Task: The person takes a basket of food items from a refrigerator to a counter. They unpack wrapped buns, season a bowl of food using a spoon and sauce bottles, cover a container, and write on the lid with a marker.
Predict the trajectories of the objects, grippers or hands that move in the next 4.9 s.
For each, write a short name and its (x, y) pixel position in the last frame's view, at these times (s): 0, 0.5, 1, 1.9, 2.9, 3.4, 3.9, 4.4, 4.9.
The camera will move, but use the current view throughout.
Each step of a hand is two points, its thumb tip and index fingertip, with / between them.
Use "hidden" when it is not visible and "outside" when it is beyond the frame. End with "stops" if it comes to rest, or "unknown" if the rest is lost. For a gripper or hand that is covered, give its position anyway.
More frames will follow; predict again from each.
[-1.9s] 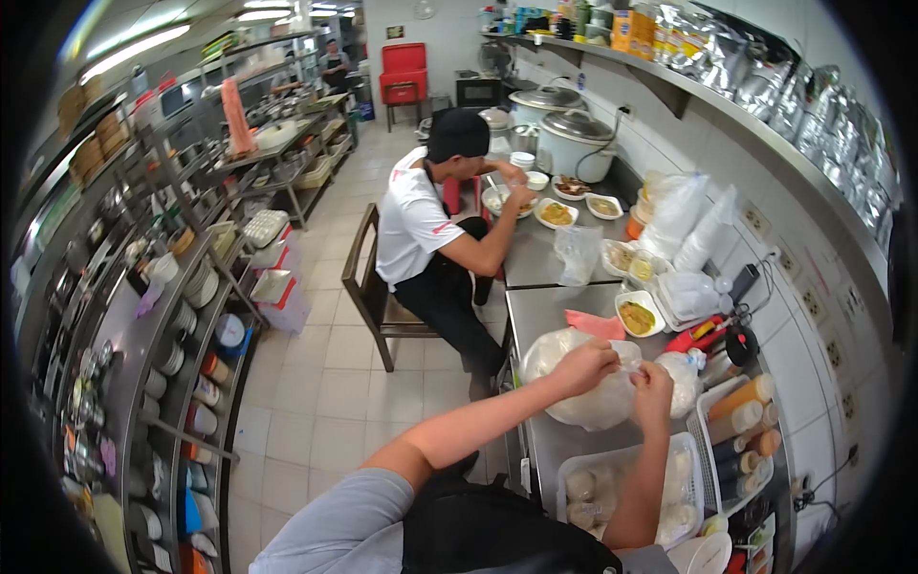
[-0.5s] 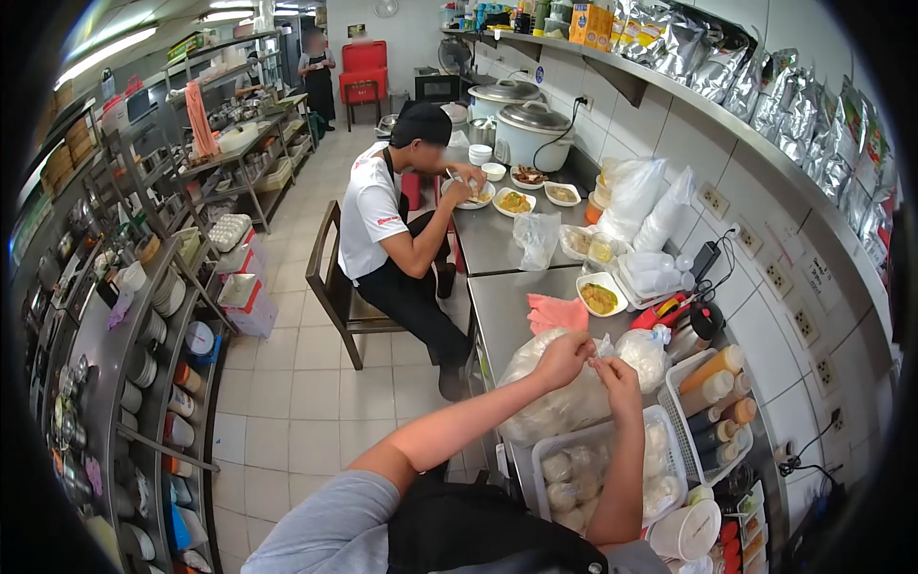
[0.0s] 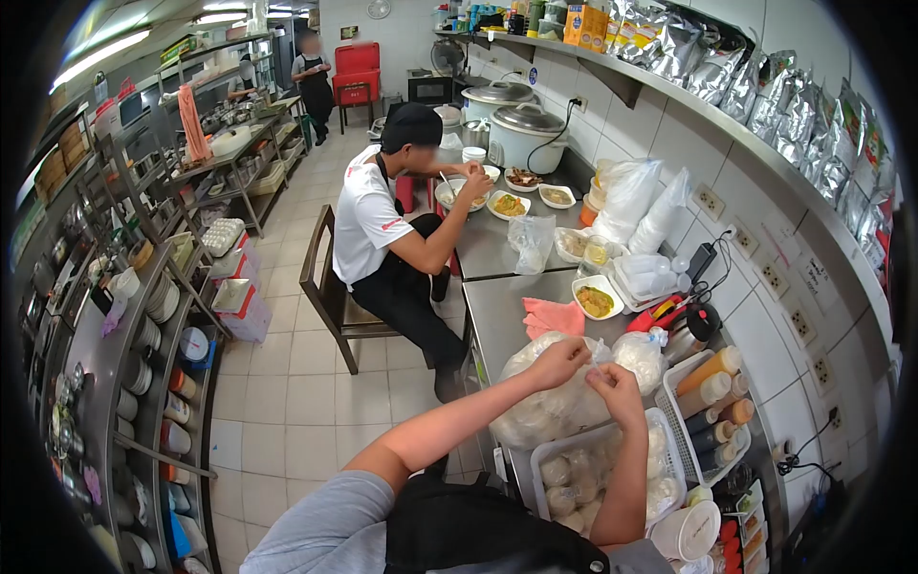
large clear plastic bag of buns: (549, 395) (548, 394) (555, 389) (558, 390) (568, 367) (565, 356) (557, 345) (568, 344) (567, 348)
left hand: (591, 355)/(582, 359) (591, 380)/(581, 374) (587, 349)/(583, 363) (590, 352)/(587, 368) (599, 316)/(586, 316) (567, 376)/(569, 362) (544, 367)/(547, 359) (554, 387)/(561, 369) (536, 369)/(538, 366)
right hand: (589, 380)/(591, 377) (592, 373)/(595, 373) (585, 368)/(590, 377) (601, 377)/(609, 363) (629, 358)/(623, 363) (616, 324)/(606, 329) (591, 358)/(599, 339) (565, 376)/(571, 371) (627, 406)/(632, 403)

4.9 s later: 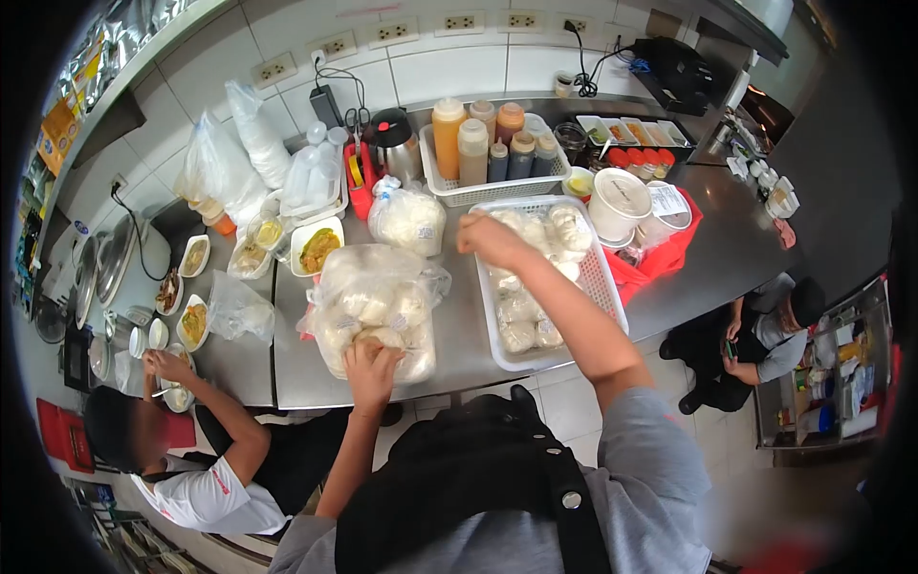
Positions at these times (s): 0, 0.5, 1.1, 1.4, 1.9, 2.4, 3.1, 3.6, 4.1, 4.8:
plastic-wrapped pair of white buns: (569, 230) (569, 230) (557, 268) (560, 258) (557, 252) (548, 280) (555, 289) (571, 230) (579, 222) (579, 222)
plastic-wrapped pair of white buns: (516, 323) (516, 323) (516, 323) (516, 323) (516, 323) (516, 323) (516, 323) (516, 323) (518, 319) (538, 267)
left hand: (399, 357)/(396, 355) (482, 330)/(469, 297) (551, 265)/(529, 223) (536, 250)/(510, 213) (543, 277)/(534, 223) (531, 307)/(524, 254) (552, 324)/(532, 311) (469, 338)/(467, 327) (495, 334)/(483, 315) (518, 270)/(512, 249)
right hand: (469, 255)/(467, 248) (581, 210)/(578, 213) (583, 261)/(575, 247) (578, 264)/(568, 235) (578, 258)/(569, 227) (564, 303)/(559, 257) (564, 299)/(564, 267) (567, 216)/(561, 206) (533, 303)/(533, 293) (562, 272)/(567, 219)

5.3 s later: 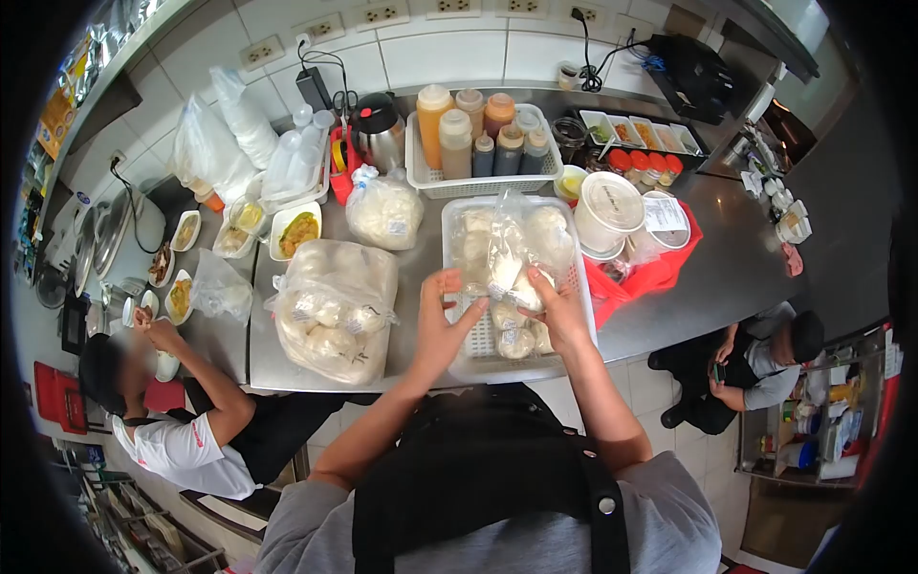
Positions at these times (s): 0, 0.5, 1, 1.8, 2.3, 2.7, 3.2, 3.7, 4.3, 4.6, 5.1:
plastic-wrapped pair of white buns: (511, 276) (493, 295) (495, 308) (494, 279) (502, 295) (479, 302) (486, 289) (510, 260) (502, 287) (490, 306) (485, 330)
left hand: (488, 308)/(475, 276) (491, 301)/(491, 281) (462, 299)/(481, 280) (487, 265)/(488, 246) (473, 269)/(486, 267) (438, 263)/(456, 262) (480, 315)/(470, 250) (493, 287)/(481, 230) (511, 313)/(466, 275) (490, 319)/(470, 288) (473, 342)/(445, 304)
right hand: (527, 275)/(526, 265) (520, 280)/(511, 267) (524, 268)/(513, 266) (530, 250)/(511, 234) (531, 258)/(515, 264) (503, 306)/(498, 286) (503, 302)/(505, 260) (537, 284)/(551, 238) (518, 277)/(524, 255) (501, 299)/(500, 273) (482, 320)/(490, 298)

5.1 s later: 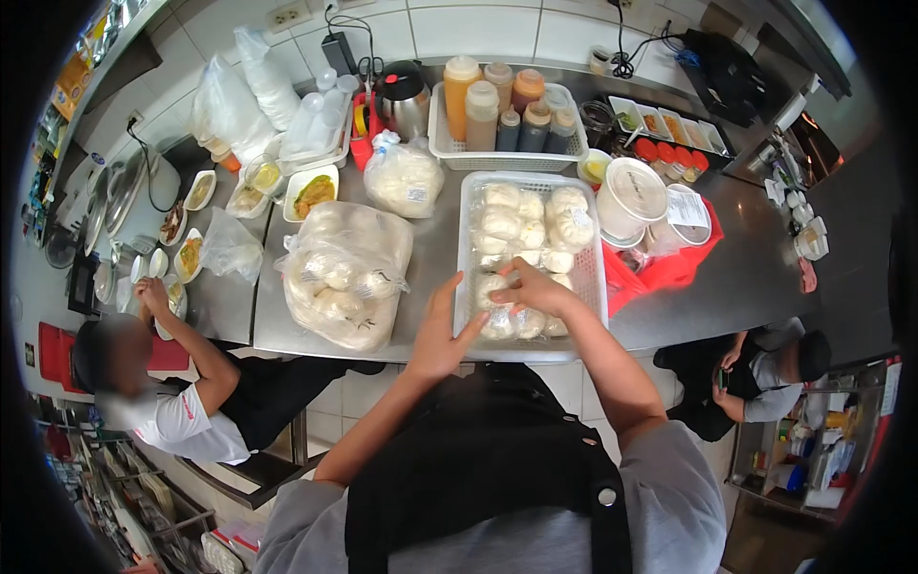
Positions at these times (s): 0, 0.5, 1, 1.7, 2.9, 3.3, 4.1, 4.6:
plastic-wrapped pair of white buns: (496, 306) (628, 304) (614, 306) stops
plastic-wrapped pair of white buns: hidden (542, 290) (526, 294) (492, 298) (583, 302) stops
plastic-wrapped pair of white buns: (542, 323) (542, 323) (542, 323) (542, 323) (574, 304) (662, 321) (636, 319) (636, 319)
left hand: (483, 316)/(458, 275) (530, 312)/(513, 274) (514, 315)/(498, 272) (490, 321)/(476, 267) (574, 301)/(565, 263) (582, 304)/(576, 264) (329, 326)/(327, 313) (303, 362)/(303, 353)
right hand: (495, 295)/(505, 274) (634, 291)/(634, 275) (568, 289)/(567, 282) (508, 325)/(524, 283) (586, 319)/(596, 273) (662, 316)/(672, 308) (448, 296)/(438, 278) (328, 290)/(338, 235)

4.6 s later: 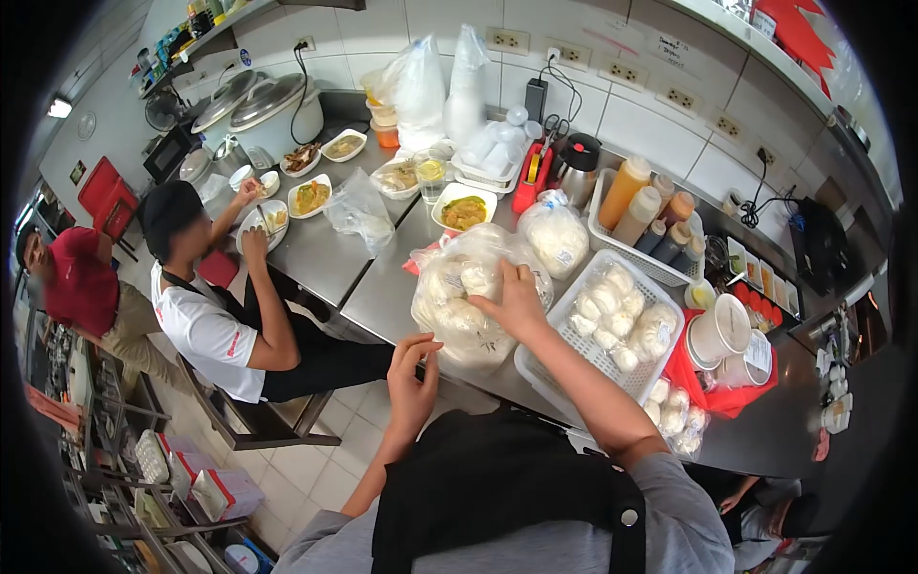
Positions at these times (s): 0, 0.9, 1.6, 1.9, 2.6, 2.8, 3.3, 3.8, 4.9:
plastic-wrapped pair of white buns: (478, 283) (470, 308) (486, 330) (491, 326) (484, 322) (492, 318) (497, 319) stops
left hand: (434, 353)/(439, 345) (450, 297)/(480, 290) (468, 312)/(495, 313) (477, 304)/(512, 320) (469, 297)/(495, 310) (469, 292)/(503, 309) (478, 290)/(507, 305) (475, 285)/(515, 297) (463, 273)/(499, 273)
right hand: (476, 300)/(505, 258) (543, 287)/(552, 274) (521, 358)/(532, 336) (517, 365)/(530, 349) (530, 351)/(516, 335) (529, 338)/(523, 319) (522, 343)/(523, 327) (514, 334)/(515, 346) (529, 323)/(523, 308)

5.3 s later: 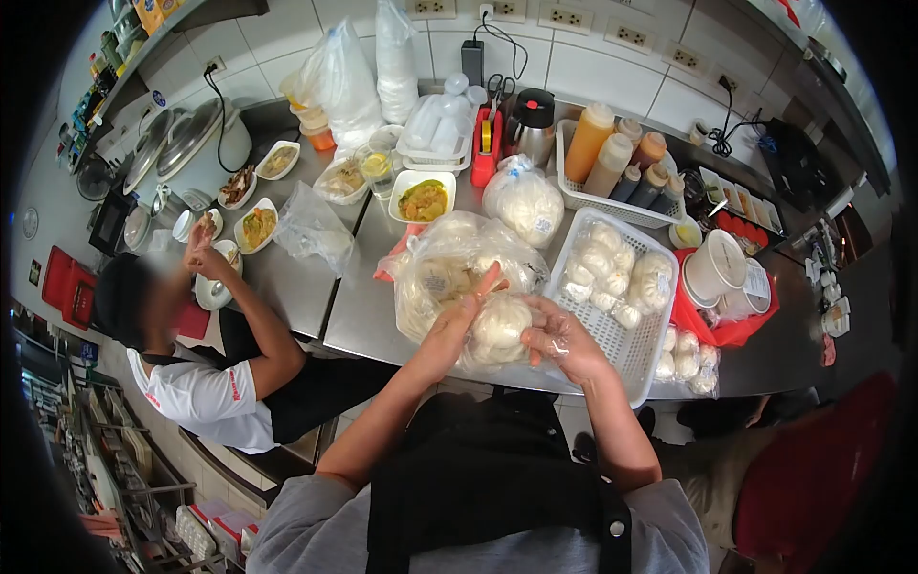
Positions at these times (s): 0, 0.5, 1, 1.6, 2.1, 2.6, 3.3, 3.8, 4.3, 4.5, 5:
plastic-wrapped pair of white buns: (501, 329) (500, 323) (498, 328) (493, 326) (498, 332) (476, 317) (518, 311) (509, 335) (514, 344) (507, 347) (523, 335)
left hand: (470, 293)/(492, 269) (453, 281)/(482, 269) (493, 312)/(498, 300) (489, 312)/(497, 302) (494, 332)/(500, 312) (471, 295)/(482, 284) (459, 298)/(502, 287) (492, 306)/(500, 297) (485, 303)/(499, 306) (482, 297)/(494, 296) (472, 333)/(485, 282)
right hand: (520, 338)/(514, 304) (512, 339)/(524, 294) (512, 332)/(525, 292) (510, 330)/(522, 289) (515, 334)/(521, 294) (533, 316)/(526, 291) (549, 302)/(578, 263) (525, 322)/(564, 260) (522, 361)/(516, 317) (516, 366)/(509, 322) (525, 358)/(523, 312)

